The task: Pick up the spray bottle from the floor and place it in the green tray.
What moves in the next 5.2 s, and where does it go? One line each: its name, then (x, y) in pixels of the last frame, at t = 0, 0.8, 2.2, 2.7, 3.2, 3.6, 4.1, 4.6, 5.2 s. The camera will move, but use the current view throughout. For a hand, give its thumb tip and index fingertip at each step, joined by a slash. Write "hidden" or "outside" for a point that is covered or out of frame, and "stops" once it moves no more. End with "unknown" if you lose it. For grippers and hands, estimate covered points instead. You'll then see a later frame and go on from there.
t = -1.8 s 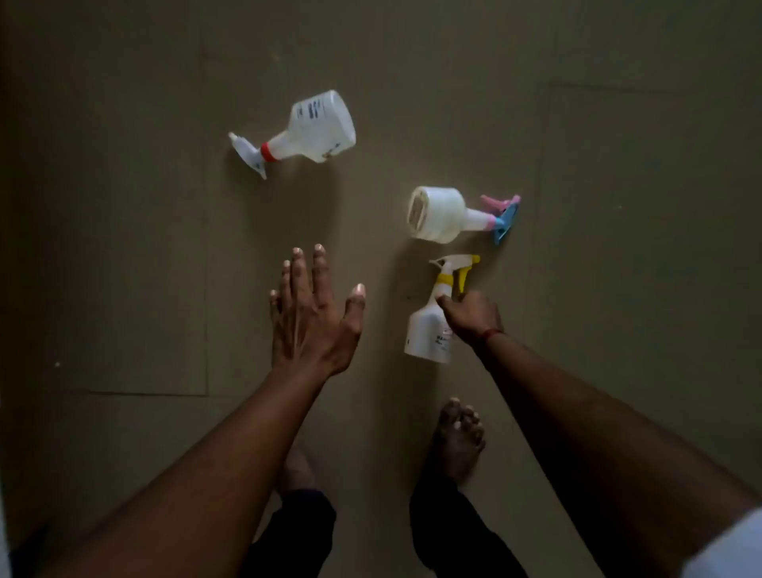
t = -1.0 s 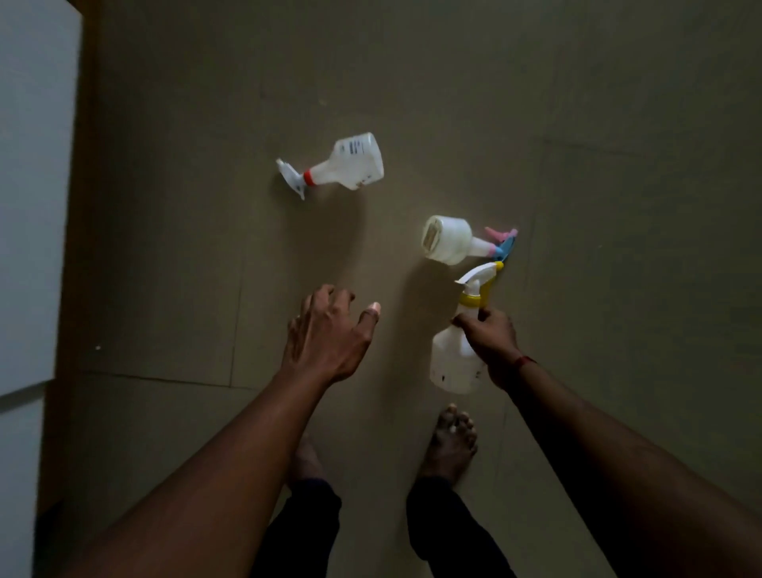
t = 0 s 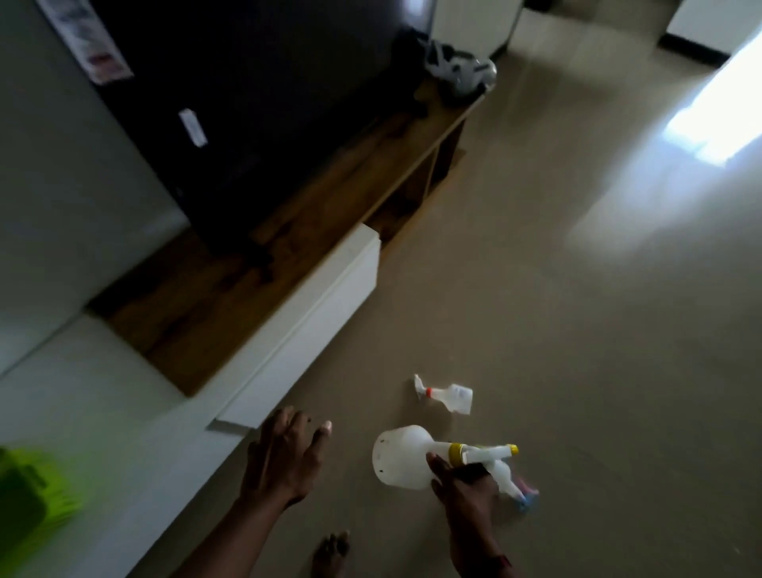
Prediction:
spray bottle with yellow nozzle: (424, 456) outside outside outside stops
left hand: (325, 424)/(314, 423) outside outside outside outside (299, 487)/(283, 459) (405, 419)/(396, 392) (409, 388)/(401, 371) (400, 382)/(393, 363)
right hand: (425, 464)/(444, 451) outside outside outside (130, 510)/(143, 472) (391, 473)/(397, 445) (475, 425)/(477, 409) (450, 395)/(449, 386) (438, 394)/(436, 390)

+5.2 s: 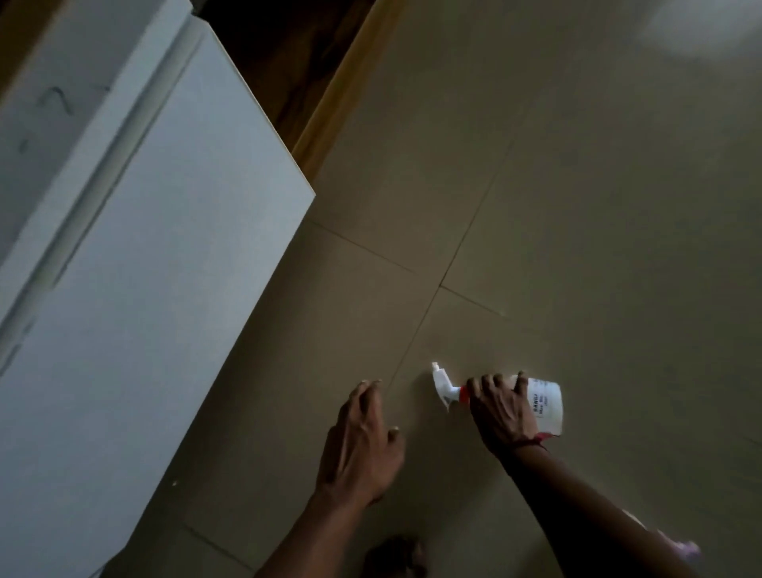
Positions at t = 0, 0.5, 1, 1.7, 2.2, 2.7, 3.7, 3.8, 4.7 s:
spray bottle with red collar: (512, 402) (482, 439) outside hidden hidden hidden hidden hidden hidden
left hand: (396, 423)/(375, 374) (384, 459)/(349, 383) unknown
right hand: (483, 405)/(478, 390) (474, 434)/(480, 396) unknown

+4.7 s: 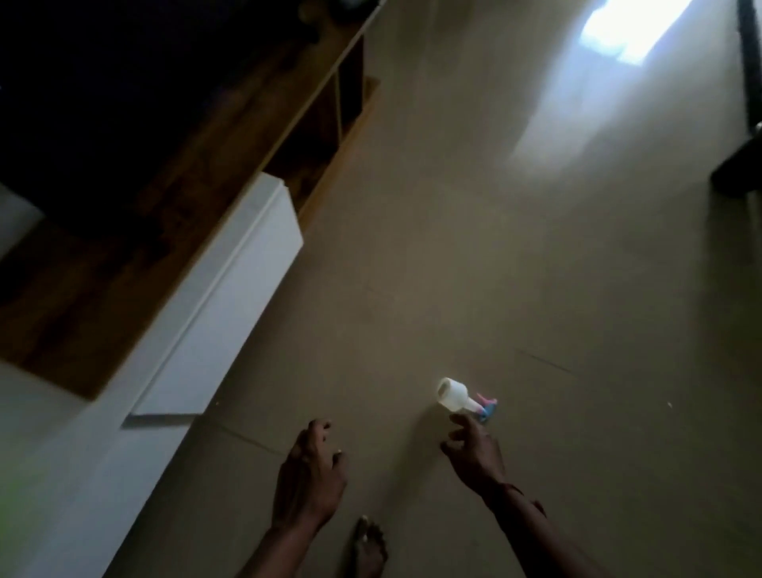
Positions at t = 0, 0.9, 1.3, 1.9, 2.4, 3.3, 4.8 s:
spray bottle with blue and pink nozzle: (461, 398) (461, 398) (461, 393) (463, 374) (423, 310) (28, 481) outside
left hand: (342, 454)/(330, 427) (421, 379)/(416, 364) (403, 391)/(398, 378) (394, 366)/(389, 351) (323, 343)/(312, 324) outside outside
right hand: (442, 447)/(448, 422) (479, 388)/(475, 401) (474, 387)/(466, 395) (472, 360)/(475, 367) (443, 318)/(446, 311) (37, 468)/(8, 472) outside

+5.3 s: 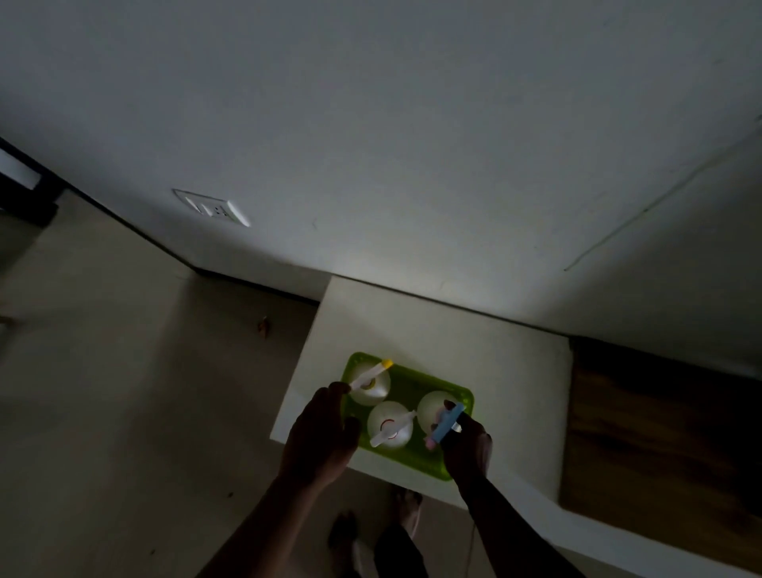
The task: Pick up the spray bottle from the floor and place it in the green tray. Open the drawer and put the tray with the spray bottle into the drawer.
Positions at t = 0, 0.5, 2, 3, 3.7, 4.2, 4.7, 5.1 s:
white drawer: (635, 528) (635, 528) (635, 528) (673, 557) outside outside outside outside
left hand: (355, 415)/(351, 387) (356, 413)/(354, 383) outside outside/(577, 555) outside outside outside outside
right hand: (436, 425)/(446, 409) (447, 433)/(457, 408) outside outside outside outside outside outside

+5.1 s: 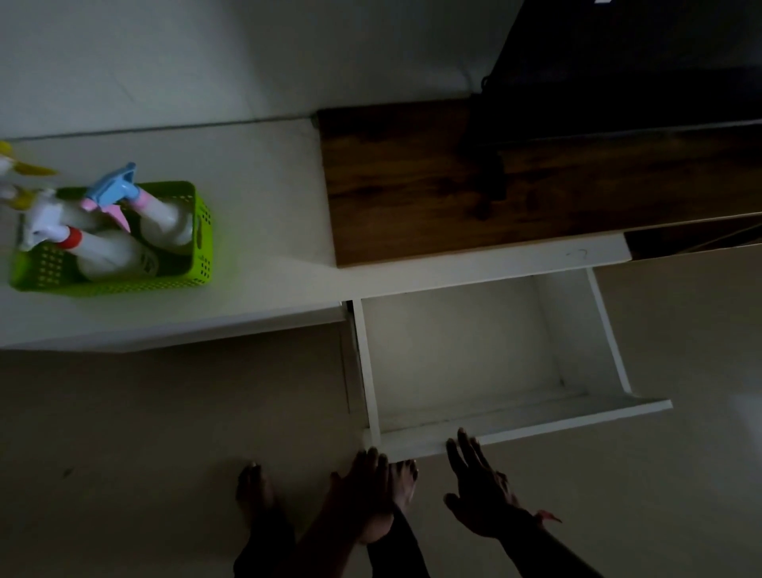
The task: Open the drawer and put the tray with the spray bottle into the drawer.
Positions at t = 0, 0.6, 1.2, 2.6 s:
spray bottle with yellow nozzle: (48, 206) (48, 206) (48, 206) (343, 336)
spray bottle with red collar: (101, 250) (101, 250) (101, 250) (389, 374)
spray bottle with blue and pink nozzle: (157, 216) (157, 216) (157, 216) (438, 338)
green plastic tray: (114, 240) (114, 240) (114, 240) (392, 356)
white drawer: (494, 375) (521, 380) stops
left hand: (390, 500)/(384, 449) (235, 378)/(216, 354) (15, 269)/outside (314, 363)/(315, 365)
right hand: (445, 494)/(451, 434) (274, 338)/(291, 296) (170, 253)/(209, 232) (470, 391)/(464, 367)

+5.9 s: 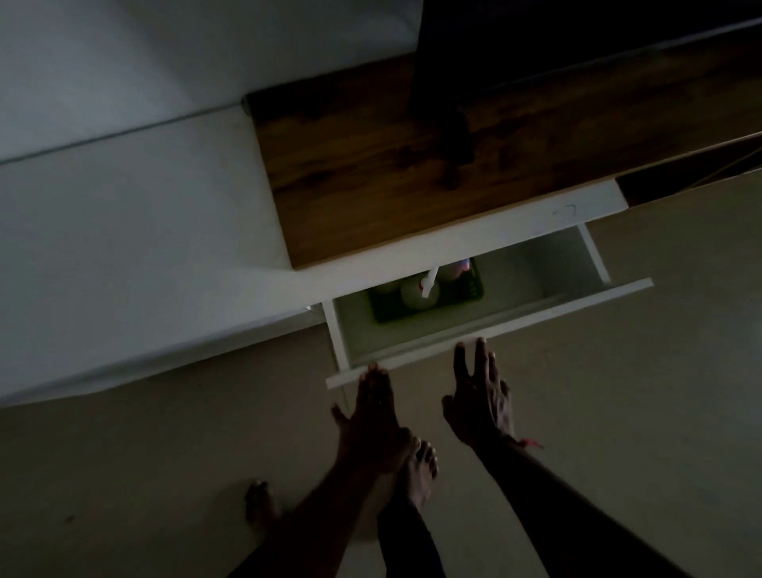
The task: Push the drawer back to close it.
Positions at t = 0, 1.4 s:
white drawer: (482, 316) (462, 265)
left hand: (404, 424)/(378, 365) (366, 366)/(360, 315)
right hand: (450, 398)/(463, 341) (398, 325)/(427, 277)

